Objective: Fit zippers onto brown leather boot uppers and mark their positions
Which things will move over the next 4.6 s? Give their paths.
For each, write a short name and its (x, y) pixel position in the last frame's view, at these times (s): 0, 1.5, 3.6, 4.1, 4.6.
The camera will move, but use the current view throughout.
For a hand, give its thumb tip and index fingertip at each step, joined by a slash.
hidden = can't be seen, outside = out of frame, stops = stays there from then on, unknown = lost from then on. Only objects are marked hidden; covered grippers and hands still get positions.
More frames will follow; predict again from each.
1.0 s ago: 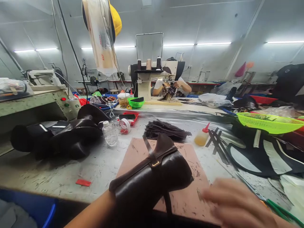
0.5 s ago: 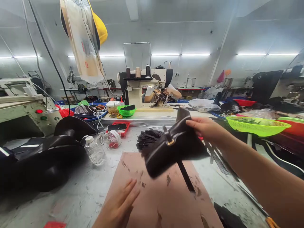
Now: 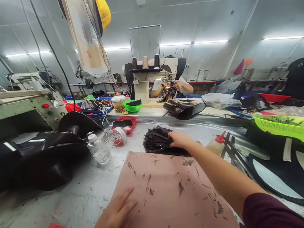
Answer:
brown leather boot upper with buckle: (40, 161) (40, 161) hidden (153, 152) (167, 153)
left hand: (131, 209)/(141, 198) outside unknown
right hand: (168, 136)/(169, 133) outside outside/(104, 186) (167, 165)/(166, 164) (179, 160)/(179, 164)

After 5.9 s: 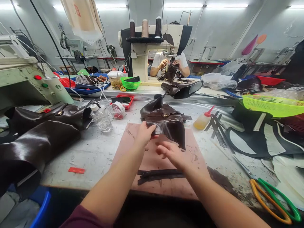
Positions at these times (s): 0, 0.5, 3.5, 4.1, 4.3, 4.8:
brown leather boot upper with buckle: (164, 120) (159, 135) (163, 142) (162, 139) stops
dark brown zipper: (166, 174) (166, 174) (172, 177) (166, 174) stops
left hand: (156, 125)/(154, 122) (152, 152)/(149, 141) (168, 208)/(169, 179) (181, 203)/(179, 180) (184, 202)/(183, 179) (190, 200)/(186, 176)
right hand: (159, 141)/(160, 144) (158, 153)/(164, 159) (192, 163)/(191, 166) (187, 162)/(189, 165) (186, 162)/(190, 165) (195, 165)/(195, 159)

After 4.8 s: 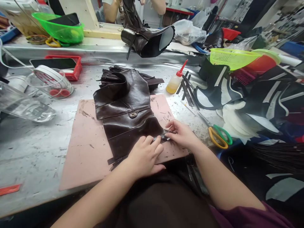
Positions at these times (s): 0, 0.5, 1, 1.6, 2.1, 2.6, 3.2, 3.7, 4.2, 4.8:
dark brown zipper: (138, 151) (139, 150) (142, 148) (143, 147) (140, 148) (138, 148) (138, 149) (137, 149) (137, 149) (139, 151)
scissors with yellow and green handles: (215, 132) (215, 132) (215, 132) (210, 124) (208, 159) (185, 161) (185, 163) (187, 162) (212, 126) (211, 130)
left hand: (164, 167)/(159, 147) (169, 164)/(165, 139) (168, 153)/(165, 139) (166, 148)/(160, 143) (166, 151)/(162, 141) (164, 151)/(161, 144) (164, 152)/(163, 143) (165, 152)/(163, 142) (164, 150)/(165, 139) (159, 146)/(163, 140)
right hand: (166, 134)/(167, 128) (169, 136)/(169, 132) (168, 136)/(169, 132) (207, 133)/(203, 127) (202, 156)/(196, 146) (172, 160)/(172, 158) (176, 159)/(172, 160) (181, 156)/(181, 163) (195, 123)/(189, 120) (186, 122)/(181, 122)

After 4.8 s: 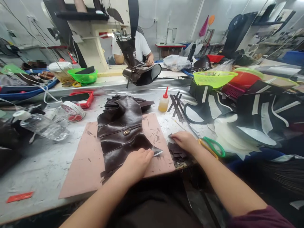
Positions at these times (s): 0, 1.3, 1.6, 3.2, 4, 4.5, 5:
brown leather boot upper with buckle: (123, 133) (122, 136) (122, 137) (102, 183) (118, 161) (129, 165) (124, 160)
dark brown zipper: (128, 166) (123, 170) (122, 173) (102, 179) (110, 144) (123, 157) (121, 157)
left hand: (146, 161)/(152, 155) (151, 159)/(150, 163) (151, 164)/(150, 167) (62, 149)/(65, 151) (94, 153)/(93, 151) (99, 159)/(98, 158) (101, 158)/(101, 157)
right hand: (175, 138)/(171, 138) (155, 160)/(154, 162) (157, 164)/(155, 166) (119, 146)/(132, 134) (139, 157)/(123, 157) (142, 163)/(147, 159) (117, 195)/(117, 191)

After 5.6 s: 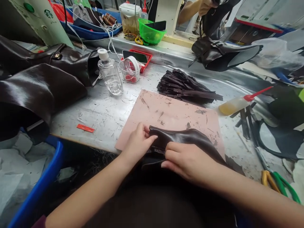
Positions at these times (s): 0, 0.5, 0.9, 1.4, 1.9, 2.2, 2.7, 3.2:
brown leather boot upper with buckle: (183, 149) (179, 155) (178, 157) stops
dark brown zipper: (161, 152) (158, 150) (158, 148) (154, 151) (153, 150) stops
left hand: (156, 136)/(149, 133) (152, 141)/(150, 143) (147, 155)/(146, 159) (139, 161)/(139, 163) (139, 161)/(148, 156) (141, 158)/(147, 155) (140, 161)/(148, 157) (148, 172)/(155, 159)
right hand: (162, 161)/(169, 164) (163, 156)/(168, 162) (165, 155)/(168, 162) (162, 158)/(167, 163) (160, 155)/(166, 160) (159, 153)/(165, 158) (158, 153)/(165, 158) (159, 151)/(164, 154)

